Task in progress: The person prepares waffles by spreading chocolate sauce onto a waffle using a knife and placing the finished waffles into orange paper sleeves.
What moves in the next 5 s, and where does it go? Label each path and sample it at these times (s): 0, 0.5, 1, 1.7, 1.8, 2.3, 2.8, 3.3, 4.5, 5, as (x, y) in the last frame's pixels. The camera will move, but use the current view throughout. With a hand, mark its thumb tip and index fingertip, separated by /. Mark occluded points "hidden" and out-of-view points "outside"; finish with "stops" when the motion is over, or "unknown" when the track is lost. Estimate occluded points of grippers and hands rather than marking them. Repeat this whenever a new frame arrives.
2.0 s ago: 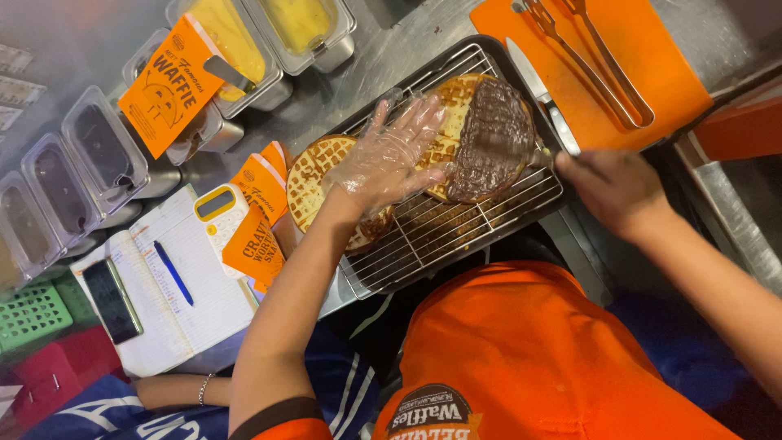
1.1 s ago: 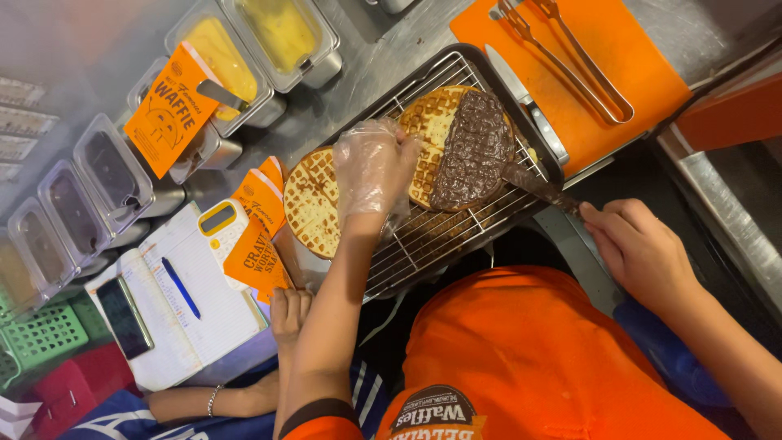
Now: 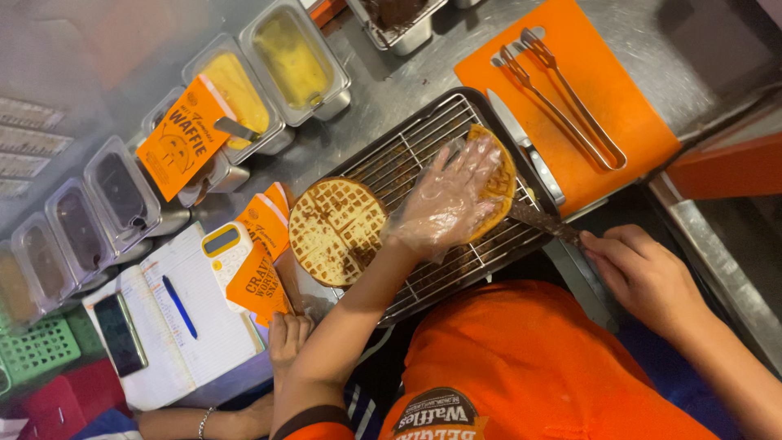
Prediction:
round waffle: (486, 183) (491, 179) (491, 191) (507, 176) (510, 178) (449, 186) (448, 189) (415, 210) (348, 309) (364, 301)
chocolate-coated spreading knife: (550, 225) (481, 29) (462, 31) hidden hidden hidden hidden hidden hidden hidden
metal tongs: (565, 101) (565, 101) (565, 101) (616, 100) (608, 122) (533, 246) (506, 244) (463, 245) (389, 290) (405, 283)
orange paper sleeve: (258, 284) (258, 284) (258, 284) (258, 284) (258, 284) (258, 284) (258, 284) (258, 284) (268, 359) (274, 353)
left hand: (495, 200)/(496, 151) (506, 201)/(491, 151) (445, 236)/(434, 215) (518, 187)/(485, 165) (515, 183)/(482, 158) (443, 171)/(430, 162) (426, 193)/(429, 181) (362, 308)/(342, 297) (306, 359)/(296, 368) (317, 343)/(306, 342)
right hand: (594, 259)/(588, 240) (559, 66)/(571, 60) (522, 30)/outside (631, 164)/(641, 155) (622, 171)/(632, 166) (567, 271)/(555, 286) (533, 279)/(524, 263) (507, 269)/(498, 250) (439, 273)/(440, 270) (447, 272)/(458, 271)

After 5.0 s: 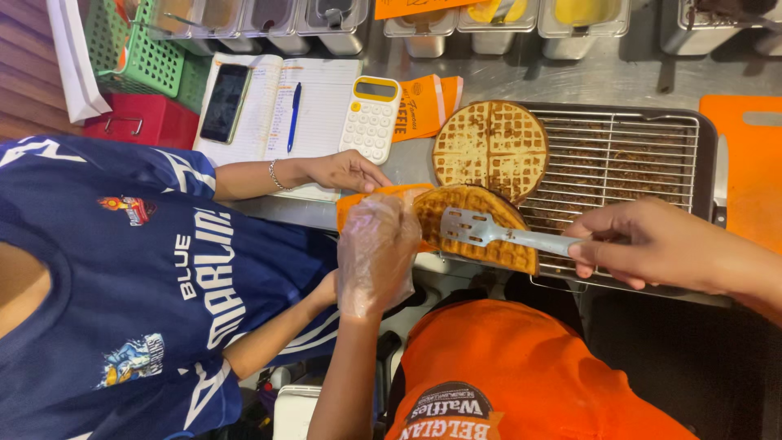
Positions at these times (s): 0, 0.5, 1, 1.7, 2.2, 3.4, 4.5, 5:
round waffle: (477, 226) (465, 225) (437, 214) hidden hidden hidden hidden hidden
round waffle: (490, 152) (490, 152) (490, 152) (490, 152) (533, 179) (554, 180) (612, 212) (574, 204)
metal tongs: (525, 238) (505, 234) (461, 225) (637, 239) (595, 266) (650, 276) (660, 225) outside
orange paper sleeve: (379, 210) (380, 214) (388, 208) (336, 99) hidden hidden hidden hidden
left hand: (416, 230)/(405, 223) (440, 223)/(429, 226) (415, 227)/(412, 216) (458, 143)/(453, 128) (541, 135)/(528, 122) (557, 145)/(532, 116) (572, 181)/(584, 189) (553, 183)/(573, 185)
right hand: (571, 256)/(574, 263) (529, 245)/(544, 264) (472, 226)/(482, 239) (668, 272)/(672, 261) (621, 294)/(630, 269) (667, 311)/(682, 298) (672, 272)/(690, 278) outside

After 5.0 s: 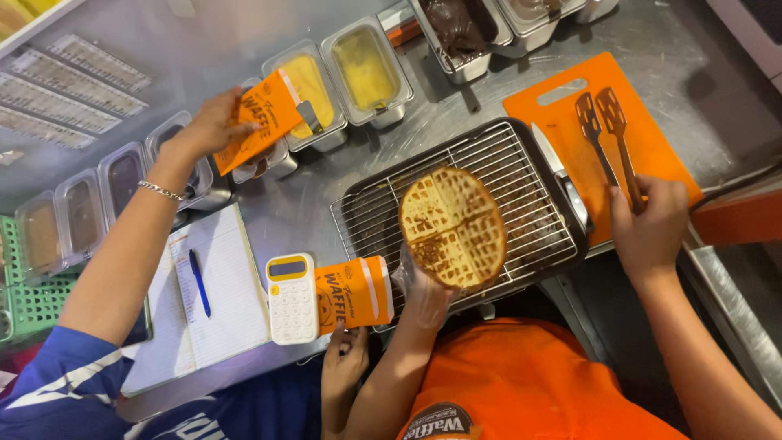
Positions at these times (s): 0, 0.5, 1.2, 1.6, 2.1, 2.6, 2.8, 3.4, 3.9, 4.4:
round waffle: (453, 229) (450, 203) (432, 108) (463, 88) (456, 169) (458, 210) (458, 211) (465, 216) (466, 221) (470, 216)
chocolate-coated spreading knife: hidden (474, 35) (477, 1) outside (504, 146) (547, 217) (521, 224) (506, 254) (498, 261) (538, 254)
left hand: (424, 224)/(443, 215) (430, 203)/(443, 195) (458, 184)/(424, 157) (469, 157)/(467, 127) (404, 168)/(441, 162) (415, 164)/(413, 162) (440, 184)/(434, 158) (450, 188)/(452, 158) stops
right hand: (614, 190)/(634, 190) (505, 57)/(496, 48) (500, 34)/(493, 40) outside (568, 205)/(549, 175) (596, 262)/(597, 244) (570, 259)/(565, 243) (544, 280)/(532, 256) (533, 281)/(522, 268) (582, 303)/(560, 272)

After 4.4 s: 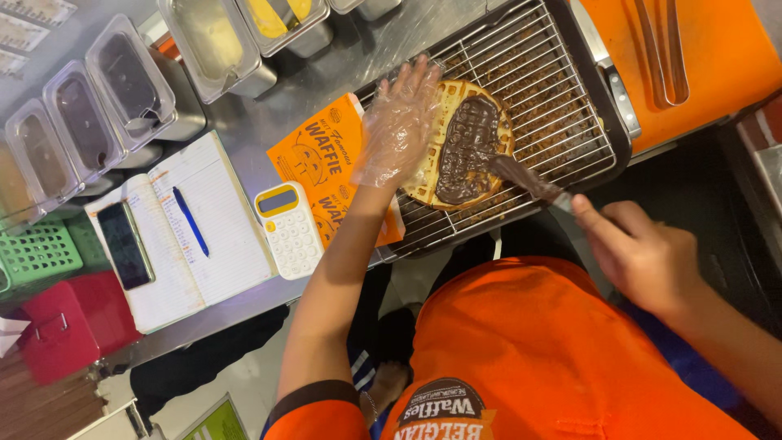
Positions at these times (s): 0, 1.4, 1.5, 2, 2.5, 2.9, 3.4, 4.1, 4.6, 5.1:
round waffle: (456, 144) (450, 139) (450, 138) (450, 139) (449, 141) (449, 144) (451, 147) (449, 143) (446, 159) (467, 163)
chocolate-coated spreading knife: (538, 186) (541, 185) (532, 184) (496, 139) (499, 174) (485, 152) (485, 229) (516, 171) (527, 198) (541, 202)
left hand: (435, 108)/(437, 65) (426, 107)/(426, 68) (426, 106)/(426, 65) (427, 106)/(429, 68) (425, 107)/(429, 67) (424, 111)/(431, 68) (430, 110)/(432, 69) (419, 105)/(429, 62) (420, 142)/(381, 125) (461, 172)/(469, 129)
right hand: (586, 233)/(563, 202) (585, 220)/(578, 195) (589, 220)/(578, 196) (560, 158)/(528, 138) (553, 190)/(537, 164) (531, 172)/(519, 155) (531, 243)/(514, 230) (568, 200)/(557, 176) (580, 233)/(570, 207) (599, 237)/(589, 211)

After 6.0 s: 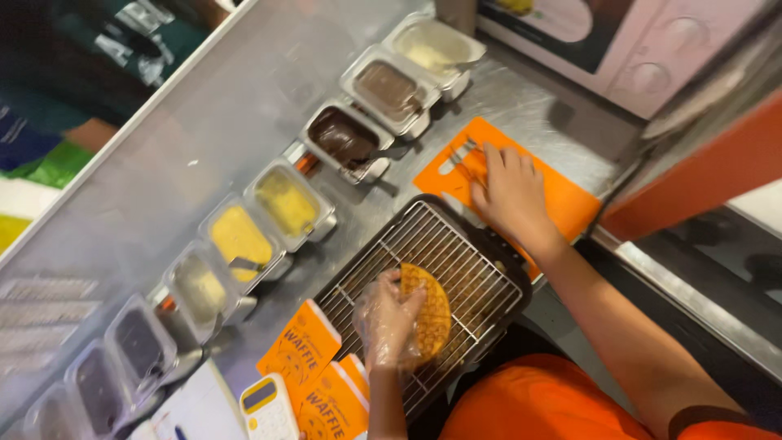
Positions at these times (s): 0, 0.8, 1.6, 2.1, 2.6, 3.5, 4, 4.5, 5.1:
round waffle: (420, 313) (476, 288) (476, 288) (476, 288) (480, 282) (487, 273) (411, 353) stops
round waffle: hidden outside outside outside outside (502, 191) (487, 214) (526, 258) (461, 213)
metal tongs: (483, 174) outside outside outside outside (536, 194) (524, 219) (558, 267) (528, 228)
left hand: (425, 298)/(396, 278) (647, 237)/(633, 211) outside outside (527, 233)/(521, 216) outside/(356, 430) (416, 282)/(377, 269) (508, 259)/(499, 241) (444, 249)/(447, 241)
right hand: (475, 186)/(481, 151) outside outside outside outside (562, 215)/(573, 212) (545, 232)/(555, 225) (580, 279)/(566, 254) (540, 242)/(530, 221)

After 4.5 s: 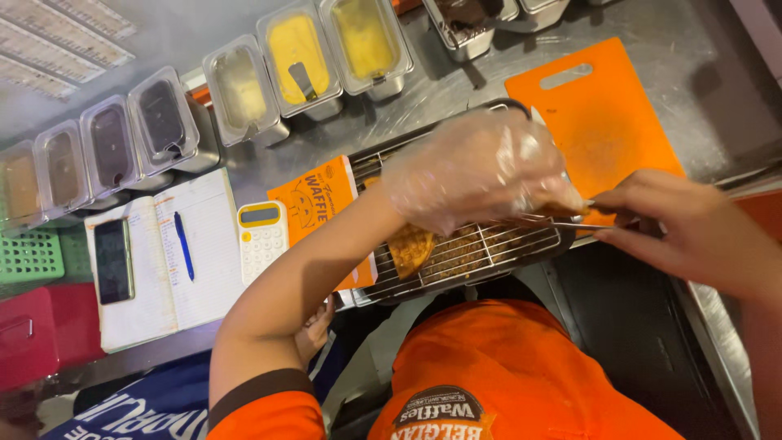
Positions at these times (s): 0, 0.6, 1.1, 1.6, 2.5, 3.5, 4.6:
round waffle: (408, 242) (408, 242) (408, 242) (408, 242) (408, 242) (382, 185) (379, 187)
round waffle: (556, 196) (511, 122) (494, 183) (483, 194) (694, 57) (577, 167) (509, 188)
metal tongs: (580, 218) (574, 165) (563, 227) (591, 185) (732, 115) hidden (544, 188)
left hand: (542, 187)/(542, 164) (478, 152)/(484, 145) (491, 243)/(504, 186) (499, 167)/(488, 133) (373, 166)/(371, 151) (439, 207)/(413, 171) (475, 158)/(458, 136)
right hand: (601, 236)/(600, 206) (581, 184)/(583, 157) (601, 254)/(597, 220) (617, 214)/(624, 189) (703, 144)/(709, 129) (560, 227)/(573, 223) (566, 213)/(569, 210)

